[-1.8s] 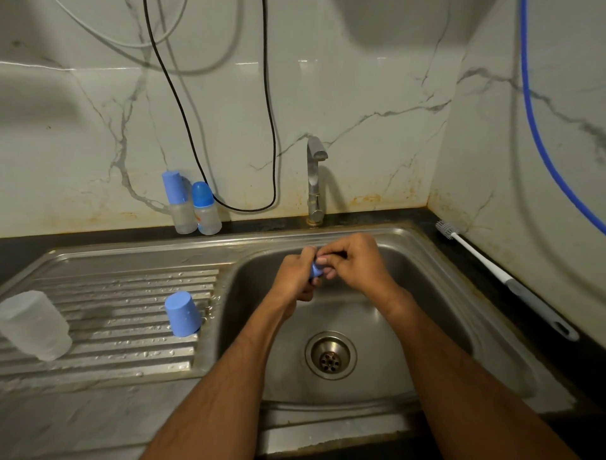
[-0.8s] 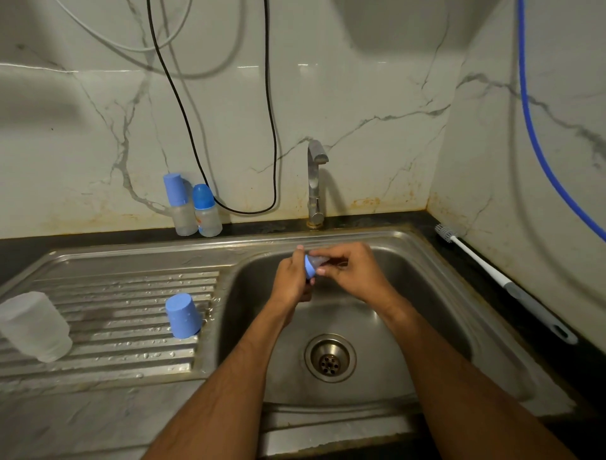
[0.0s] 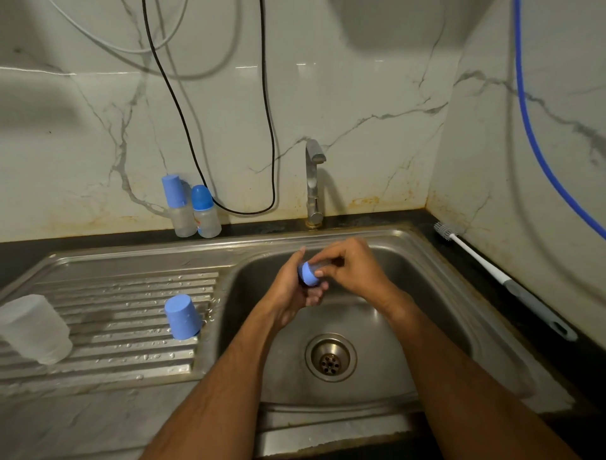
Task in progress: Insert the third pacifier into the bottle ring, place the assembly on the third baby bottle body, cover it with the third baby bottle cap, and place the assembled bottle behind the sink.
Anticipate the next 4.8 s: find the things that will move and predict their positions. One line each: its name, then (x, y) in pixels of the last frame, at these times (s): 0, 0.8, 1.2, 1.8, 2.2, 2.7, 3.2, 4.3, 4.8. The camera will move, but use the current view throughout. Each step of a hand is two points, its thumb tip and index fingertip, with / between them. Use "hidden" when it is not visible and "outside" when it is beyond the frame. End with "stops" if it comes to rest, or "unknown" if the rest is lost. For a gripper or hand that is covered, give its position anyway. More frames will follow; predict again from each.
blue bottle ring with clear nipple: (309, 273) (314, 266) (315, 263) (208, 256) (108, 289) (110, 290) (275, 237) (337, 235) (330, 246)
clear baby bottle body: (36, 330) (36, 330) (36, 330) (36, 330) (83, 302) (142, 266) (202, 230) (300, 270) (302, 273)
left hand: (308, 249)/(328, 271) (304, 264)/(312, 259) (305, 265)/(305, 257) (181, 247)/(170, 236) (51, 304)/(28, 290) (52, 313)/(30, 290) (197, 208)/(173, 212) (314, 282)/(298, 270) (316, 293)/(299, 268)
right hand: (317, 271)/(309, 258) (314, 280)/(314, 253) (310, 276)/(313, 256) (202, 272)/(206, 249) (102, 309)/(105, 284) (104, 308)/(106, 284) (267, 252)/(276, 230) (330, 245)/(345, 220) (323, 255)/(331, 234)

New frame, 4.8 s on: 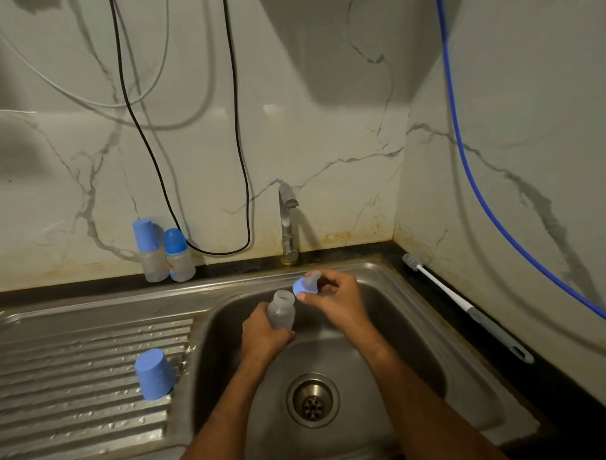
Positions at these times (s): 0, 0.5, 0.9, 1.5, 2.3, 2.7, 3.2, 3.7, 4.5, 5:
blue bottle ring with clear nipple: (306, 286) (298, 298) (297, 295) (297, 295) (298, 296) (296, 296) (296, 294) (291, 294) (100, 283) (79, 312)
clear baby bottle body: (280, 313) (291, 320) (290, 318) (292, 317) (293, 319) (292, 317) (296, 316) (288, 317) (105, 307) (85, 335)
left hand: (294, 334)/(276, 309) (305, 338)/(292, 306) (305, 333)/(293, 305) (306, 333)/(297, 306) (307, 333)/(301, 313) (303, 332)/(297, 310) (306, 331)/(303, 310) (307, 328)/(291, 302) (127, 321)/(104, 294) (106, 347)/(83, 320)
right hand: (300, 296)/(306, 274) (293, 307)/(298, 285) (285, 301)/(303, 292) (292, 307)/(296, 277) (285, 304)/(294, 284) (290, 304)/(295, 282) (293, 302)/(296, 280) (282, 301)/(293, 277) (167, 338)/(179, 306) (144, 376)/(153, 335)

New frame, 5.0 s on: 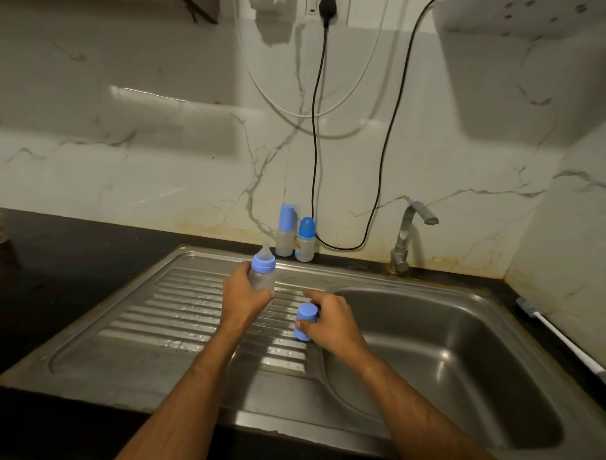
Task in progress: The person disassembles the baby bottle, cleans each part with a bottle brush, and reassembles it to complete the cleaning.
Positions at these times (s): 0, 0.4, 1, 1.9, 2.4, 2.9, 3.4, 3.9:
blue bottle ring with clear nipple: (263, 262) (307, 266) (329, 282) hidden hidden hidden hidden hidden
clear baby bottle body: (261, 280) (305, 282) (327, 299) (329, 298) (324, 298) (312, 287) (290, 253) (259, 232)
light blue bottle cap: (305, 321) (409, 245) (403, 307) (341, 271) (341, 274) (317, 259) (293, 229) (262, 213)
left hand: (275, 292)/(263, 268) (315, 293)/(307, 271) (340, 310)/(326, 281) (341, 306)/(330, 280) (334, 304)/(328, 282) (326, 286)/(316, 269) (302, 259)/(288, 240) (259, 235)/(254, 218)
right hand: (297, 322)/(304, 295) (408, 262)/(401, 254) (407, 311)/(412, 299) (343, 270)/(341, 244) (332, 269)/(351, 266) (317, 295)/(321, 277) (292, 258)/(294, 248) (256, 231)/(262, 229)

